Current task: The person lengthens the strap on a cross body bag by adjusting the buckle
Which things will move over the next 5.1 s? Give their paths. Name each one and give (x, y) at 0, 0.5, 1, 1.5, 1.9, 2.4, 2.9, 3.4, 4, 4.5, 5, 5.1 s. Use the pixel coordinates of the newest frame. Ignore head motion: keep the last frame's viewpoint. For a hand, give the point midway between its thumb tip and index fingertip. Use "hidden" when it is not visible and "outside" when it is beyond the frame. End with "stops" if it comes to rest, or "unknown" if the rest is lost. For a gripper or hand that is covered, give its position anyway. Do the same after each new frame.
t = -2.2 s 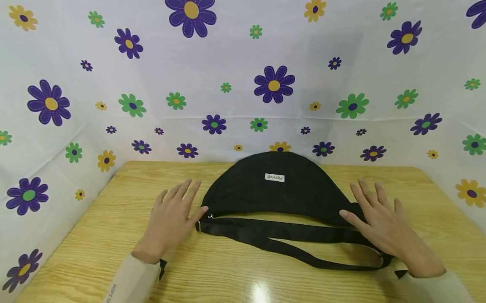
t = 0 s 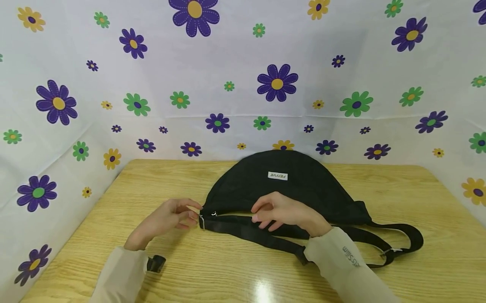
left hand: (201, 210) (203, 212) (207, 213) (208, 210) (212, 207) (214, 210) (216, 211) (218, 207) stops
right hand: (253, 213) (246, 213) (237, 217) (229, 217) (232, 212) (231, 209) (230, 209) (231, 208) (229, 208) stops

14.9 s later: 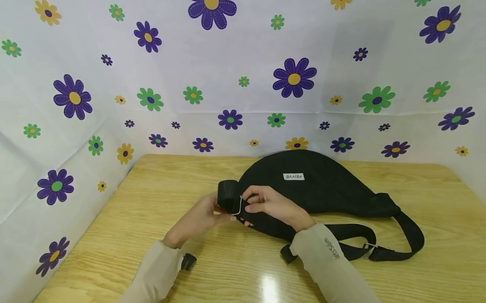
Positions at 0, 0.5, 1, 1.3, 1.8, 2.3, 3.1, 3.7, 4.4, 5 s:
left hand: (238, 209) (237, 205) (238, 206) (237, 207) (234, 209) (232, 209) (225, 209) (281, 205) (296, 208) (300, 209)
right hand: (244, 203) (234, 200) (237, 201) (249, 202) (264, 205) (278, 210) (299, 213) (293, 210) (299, 208) (306, 207)

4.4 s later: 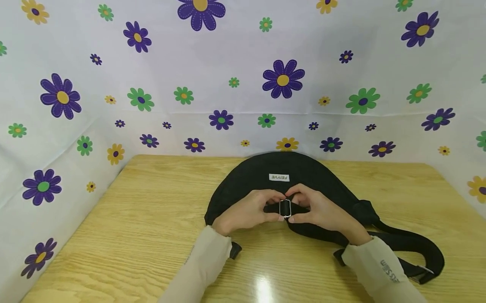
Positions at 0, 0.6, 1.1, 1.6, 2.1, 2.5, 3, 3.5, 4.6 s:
left hand: (285, 206) (290, 207) (286, 202) (286, 200) (288, 200) (290, 203) (293, 205) (294, 206) (295, 210)
right hand: (288, 207) (295, 205) (307, 212) (308, 213) (306, 210) (304, 212) (298, 210) stops

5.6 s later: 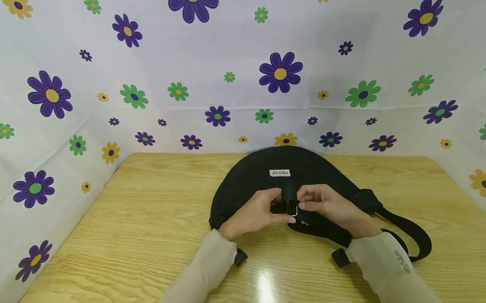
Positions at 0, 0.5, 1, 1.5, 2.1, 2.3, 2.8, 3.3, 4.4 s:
left hand: (293, 211) (291, 207) (290, 207) (294, 210) (292, 206) (290, 202) (290, 200) (291, 198) (288, 200)
right hand: (298, 205) (309, 210) (311, 208) (297, 203) (297, 200) (297, 200) (297, 198) (301, 196) (289, 201)

